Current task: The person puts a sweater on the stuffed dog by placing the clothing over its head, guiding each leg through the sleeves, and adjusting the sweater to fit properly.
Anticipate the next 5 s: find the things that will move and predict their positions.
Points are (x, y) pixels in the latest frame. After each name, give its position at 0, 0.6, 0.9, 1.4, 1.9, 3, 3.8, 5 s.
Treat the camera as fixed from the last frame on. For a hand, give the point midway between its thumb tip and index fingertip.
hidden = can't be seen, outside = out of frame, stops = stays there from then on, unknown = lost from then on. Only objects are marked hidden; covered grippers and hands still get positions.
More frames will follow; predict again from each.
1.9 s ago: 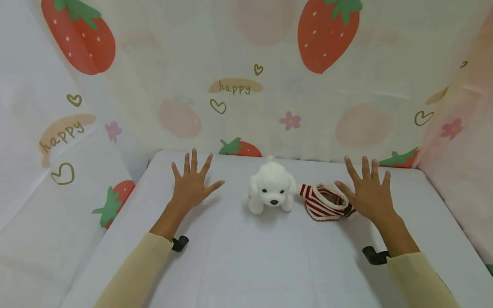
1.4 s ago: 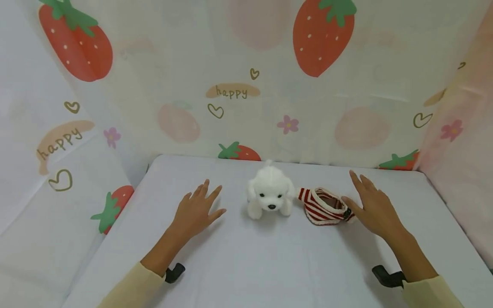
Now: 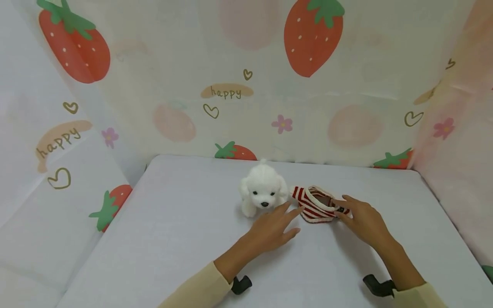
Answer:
red and white striped sweater: (317, 206) (320, 207) (320, 210) (324, 208) (312, 192) (266, 179) stops
left hand: (294, 214) (302, 199) (302, 199) (304, 195) (293, 184) (247, 170) (246, 169) (239, 173)
right hand: (325, 205) (327, 211) (327, 208) (332, 198) (322, 183) (273, 165) (283, 179) (276, 176)

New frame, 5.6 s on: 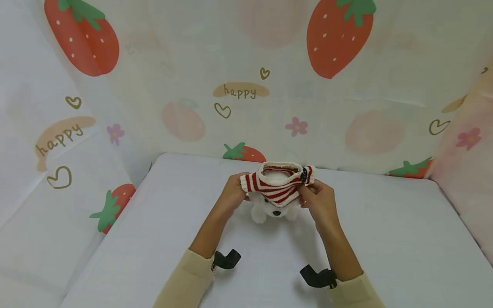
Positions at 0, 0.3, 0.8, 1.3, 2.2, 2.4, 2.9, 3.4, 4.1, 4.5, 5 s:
white stuffed dog: (274, 210) (274, 210) (274, 210) (274, 210) (274, 210) (274, 210) (274, 210) (274, 210) (274, 210) (278, 181) (279, 185)
red and white striped sweater: (278, 187) (277, 187) (276, 195) (278, 191) (277, 200) (277, 202) (277, 200) (278, 204) (277, 202) (278, 204) (279, 210)
left hand: (254, 180) (251, 183) (250, 191) (252, 194) (255, 205) (256, 204) (253, 194) (254, 198) (249, 164) (269, 176) (272, 184)
right hand: (292, 182) (293, 186) (290, 197) (294, 200) (285, 212) (286, 212) (290, 194) (289, 201) (297, 173) (280, 177) (279, 185)

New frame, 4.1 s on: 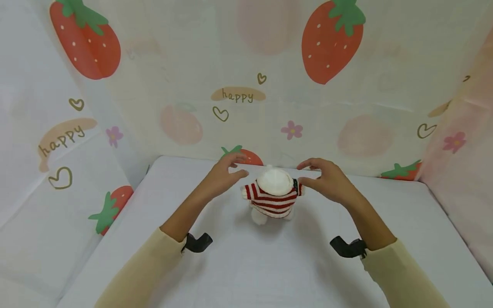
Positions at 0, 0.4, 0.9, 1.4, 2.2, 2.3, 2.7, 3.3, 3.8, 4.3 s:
white stuffed dog: (275, 181) (274, 181) (275, 186) (276, 185) (275, 186) (275, 186) (277, 187) (275, 195) stops
red and white striped sweater: (273, 202) (274, 204) (275, 210) (276, 208) (275, 207) (275, 208) (276, 210) (275, 219) stops
left hand: (246, 165) (266, 177) (268, 185) (266, 181) (256, 181) (255, 181) (255, 180) (256, 189) (254, 188) (258, 195)
right hand: (292, 174) (276, 178) (276, 186) (278, 181) (282, 183) (284, 184) (287, 184) (287, 194) (287, 194) (286, 189)

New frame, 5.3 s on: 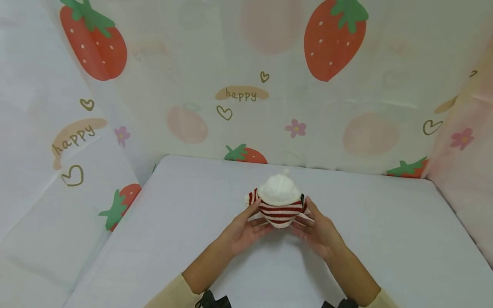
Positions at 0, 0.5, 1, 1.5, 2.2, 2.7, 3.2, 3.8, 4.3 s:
red and white striped sweater: (280, 213) (279, 210) (277, 213) (277, 216) (279, 215) (279, 217) (279, 223) stops
left hand: (258, 200) (263, 200) (262, 205) (260, 204) (262, 181) (266, 189) (267, 194) stops
right hand: (298, 199) (284, 204) (283, 212) (283, 213) (292, 190) (284, 194) (281, 198) (287, 198) (289, 197)

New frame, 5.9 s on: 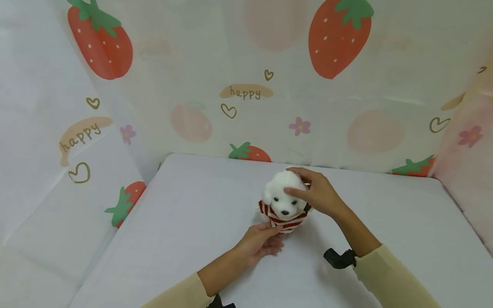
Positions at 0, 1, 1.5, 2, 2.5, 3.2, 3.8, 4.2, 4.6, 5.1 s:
white stuffed dog: (283, 198) (286, 197) (286, 195) (296, 219) (295, 229) (300, 231) (296, 235) stops
red and white striped sweater: (286, 222) (289, 219) (291, 216) (297, 205) (298, 209) (301, 208) (291, 206) (292, 208) (292, 212) (294, 211)
left hand: (275, 219) (260, 190) (266, 191) (272, 199) (274, 213) (275, 213) (276, 205) (279, 210) (281, 214) (282, 213)
right hand: (281, 177) (300, 194) (296, 187) (307, 205) (311, 224) (299, 208) (287, 208) stops

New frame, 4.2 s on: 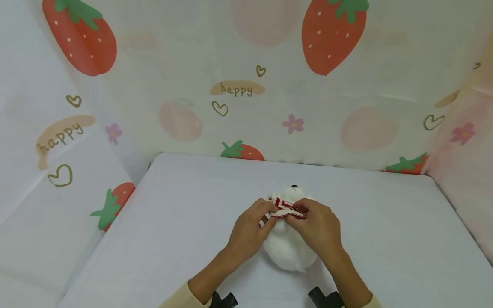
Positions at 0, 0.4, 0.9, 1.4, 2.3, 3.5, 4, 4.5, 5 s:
red and white striped sweater: (285, 209) (286, 212) (288, 212) (288, 213) (285, 211) (279, 216) stops
left hand: (272, 211) (274, 215) (275, 214) (280, 222) (276, 226) (264, 206) (267, 208) (265, 212) (266, 212)
right hand: (284, 208) (280, 213) (280, 209) (285, 208) (283, 208) (279, 208) stops

